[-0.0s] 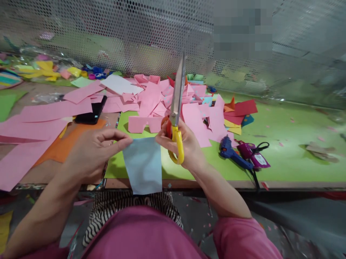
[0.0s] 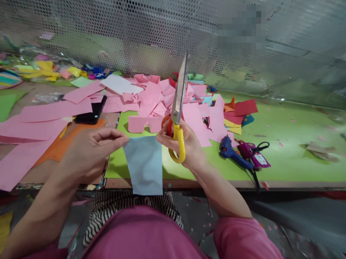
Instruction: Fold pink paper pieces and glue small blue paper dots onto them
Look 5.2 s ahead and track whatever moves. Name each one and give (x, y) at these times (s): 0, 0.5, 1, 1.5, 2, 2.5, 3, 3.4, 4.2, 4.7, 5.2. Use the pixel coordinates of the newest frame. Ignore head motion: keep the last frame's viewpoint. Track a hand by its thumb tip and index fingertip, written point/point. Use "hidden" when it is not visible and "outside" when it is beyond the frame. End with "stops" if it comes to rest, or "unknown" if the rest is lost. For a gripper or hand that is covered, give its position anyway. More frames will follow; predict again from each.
light blue paper sheet: (144, 164) (141, 161) (124, 155) (127, 166) (144, 170) (120, 171) (121, 172) (120, 173) (118, 176) (118, 180) (121, 176)
red and yellow scissors: (176, 121) (180, 117) (181, 170) (187, 171) (186, 174) (183, 177) (178, 178) (176, 178) (174, 179) (173, 180) (174, 175)
left hand: (127, 138)/(123, 139) (138, 134)/(136, 135) (122, 129)/(120, 130) (130, 145)/(126, 145) (142, 154)/(138, 148) (136, 155)/(131, 154) (134, 157)/(131, 157) (132, 158)/(128, 158) (132, 163)/(129, 163) (133, 167)/(130, 167) unknown
right hand: (153, 139)/(165, 128) (157, 132)/(167, 126) (194, 186)/(176, 177) (190, 183)/(180, 180) (199, 192)/(181, 183) (197, 196)/(180, 188) (192, 195)/(179, 191) (185, 196)/(180, 191) (182, 198)/(178, 191) (175, 201)/(177, 191) (177, 190)/(175, 185)

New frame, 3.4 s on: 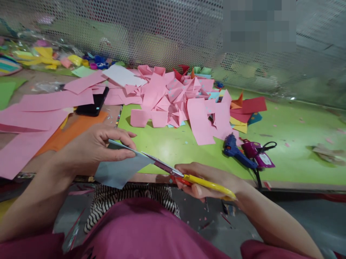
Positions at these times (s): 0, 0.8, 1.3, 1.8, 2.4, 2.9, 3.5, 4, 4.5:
light blue paper sheet: (122, 167) (120, 170) (120, 174) (123, 171) (127, 167) (127, 171) (127, 174) stops
red and yellow scissors: (180, 175) (177, 175) (176, 177) (176, 171) (173, 170) (171, 171) stops
left hand: (135, 152)/(130, 152) (134, 157)/(131, 158) (136, 162)/(133, 162) unknown
right hand: (189, 194)/(182, 188) (186, 196)/(181, 187) (179, 198)/(179, 187) (180, 187)/(177, 181) (180, 187)/(176, 182) (173, 189)/(176, 183) (174, 193)/(175, 185) (171, 192)/(175, 182) (173, 192)/(176, 182)

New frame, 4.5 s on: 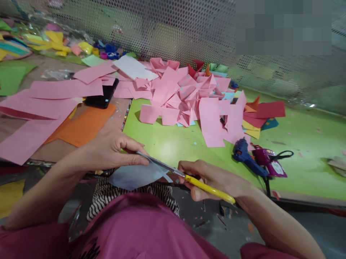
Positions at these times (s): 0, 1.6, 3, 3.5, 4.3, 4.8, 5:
light blue paper sheet: (137, 173) (101, 105) (99, 113) stops
red and yellow scissors: (183, 176) (209, 144) (206, 143) stops
left hand: (149, 162)/(145, 167) (151, 119)/(153, 114) (173, 149)/(162, 156) (169, 154)/(165, 162) (166, 154)/(160, 161) (164, 149)/(157, 155) (163, 142)/(157, 147)
right hand: (187, 198)/(185, 185) (202, 145)/(200, 130) (170, 155)/(165, 155) (166, 147)/(169, 138) (169, 145)/(171, 136) (172, 151)/(173, 152) (174, 148)/(175, 150)

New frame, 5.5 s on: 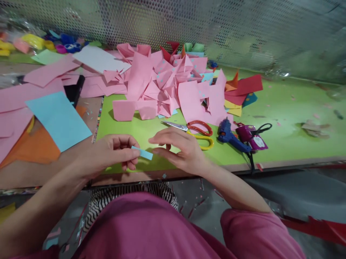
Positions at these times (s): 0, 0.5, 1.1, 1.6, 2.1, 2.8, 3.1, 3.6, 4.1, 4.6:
red and yellow scissors: (188, 129) (188, 129) (188, 129) (188, 129) (188, 129) (188, 129) (188, 129) (189, 131) (181, 148) (150, 161)
small light blue paper strip: (143, 153) (141, 150) (142, 147) (142, 148) (144, 149) (145, 162) (144, 153) (130, 131) (112, 115) (110, 112)
left hand: (145, 156)/(137, 155) (145, 156)/(139, 152) (143, 149)/(142, 152) (143, 149)/(142, 150) (144, 146)/(143, 149) (149, 164)/(141, 161) (150, 155)/(141, 157) (130, 131)/(125, 134) (109, 114)/(110, 122) (109, 113)/(109, 120)
right hand: (154, 149)/(149, 146) (143, 157)/(144, 155) (141, 147)/(147, 148) (146, 150)/(149, 152) (145, 149)/(150, 154) (151, 158)/(148, 159) (154, 156)/(148, 155) (197, 136)/(193, 125) (180, 162)/(172, 159) (175, 173)/(145, 189)

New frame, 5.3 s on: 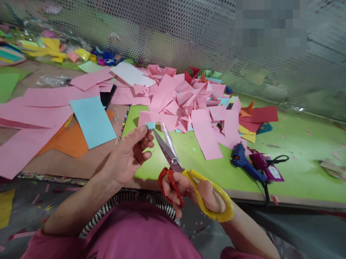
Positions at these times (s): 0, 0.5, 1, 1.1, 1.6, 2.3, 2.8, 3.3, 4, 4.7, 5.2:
red and yellow scissors: (181, 170) (183, 171) (216, 156) (217, 153) (201, 156) (202, 173) (202, 178) (201, 179) (202, 180) (205, 187) (204, 186)
small light blue paper strip: (150, 126) (158, 137) (165, 150) (172, 158) (172, 162) (163, 147) (162, 145) (161, 146) (164, 151) (163, 149) (161, 149)
left hand: (151, 125)/(147, 132) (159, 140)/(150, 143) (163, 153)/(159, 152) (166, 160)/(168, 160) (165, 159)/(168, 161) (167, 147)/(161, 138) (166, 146)/(161, 137) (165, 147)/(162, 138) (167, 151)/(165, 142) (165, 151)/(159, 145) (164, 149)/(157, 145)
right hand: (209, 183)/(167, 195) (208, 186)/(170, 194) (183, 175)/(188, 164) (178, 164)/(192, 158) (173, 169)/(186, 161) (208, 196)/(191, 186) (207, 195)/(192, 195) (206, 200)/(192, 196) (208, 199)/(193, 200) (203, 205)/(197, 206) (200, 206)/(195, 204)

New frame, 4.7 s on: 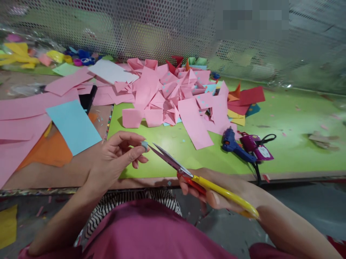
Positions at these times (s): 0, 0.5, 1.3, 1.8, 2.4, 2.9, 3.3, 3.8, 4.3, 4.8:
red and yellow scissors: (190, 176) (189, 176) (188, 179) (189, 162) (173, 146) stops
small light blue paper strip: (144, 145) (142, 145) (148, 156) (144, 151) (159, 158) (155, 154) (150, 155) (148, 151) (151, 151) (153, 155)
left hand: (145, 147)/(140, 141) (144, 145)/(138, 142) (147, 158)/(144, 145) (147, 152)/(143, 138) (159, 158)/(152, 146) (155, 156)/(152, 155) (150, 155)/(149, 159) (150, 155)/(147, 155) (153, 154)/(151, 155) (155, 156)/(151, 158)
right hand: (189, 195)/(186, 196) (187, 196)/(184, 194) (191, 204)/(187, 199) (183, 190)/(195, 176) (167, 158)/(165, 153) (158, 152)/(160, 156) (156, 154)/(157, 160) (156, 157)/(151, 157) (152, 151)/(154, 153) (155, 157)/(150, 149)

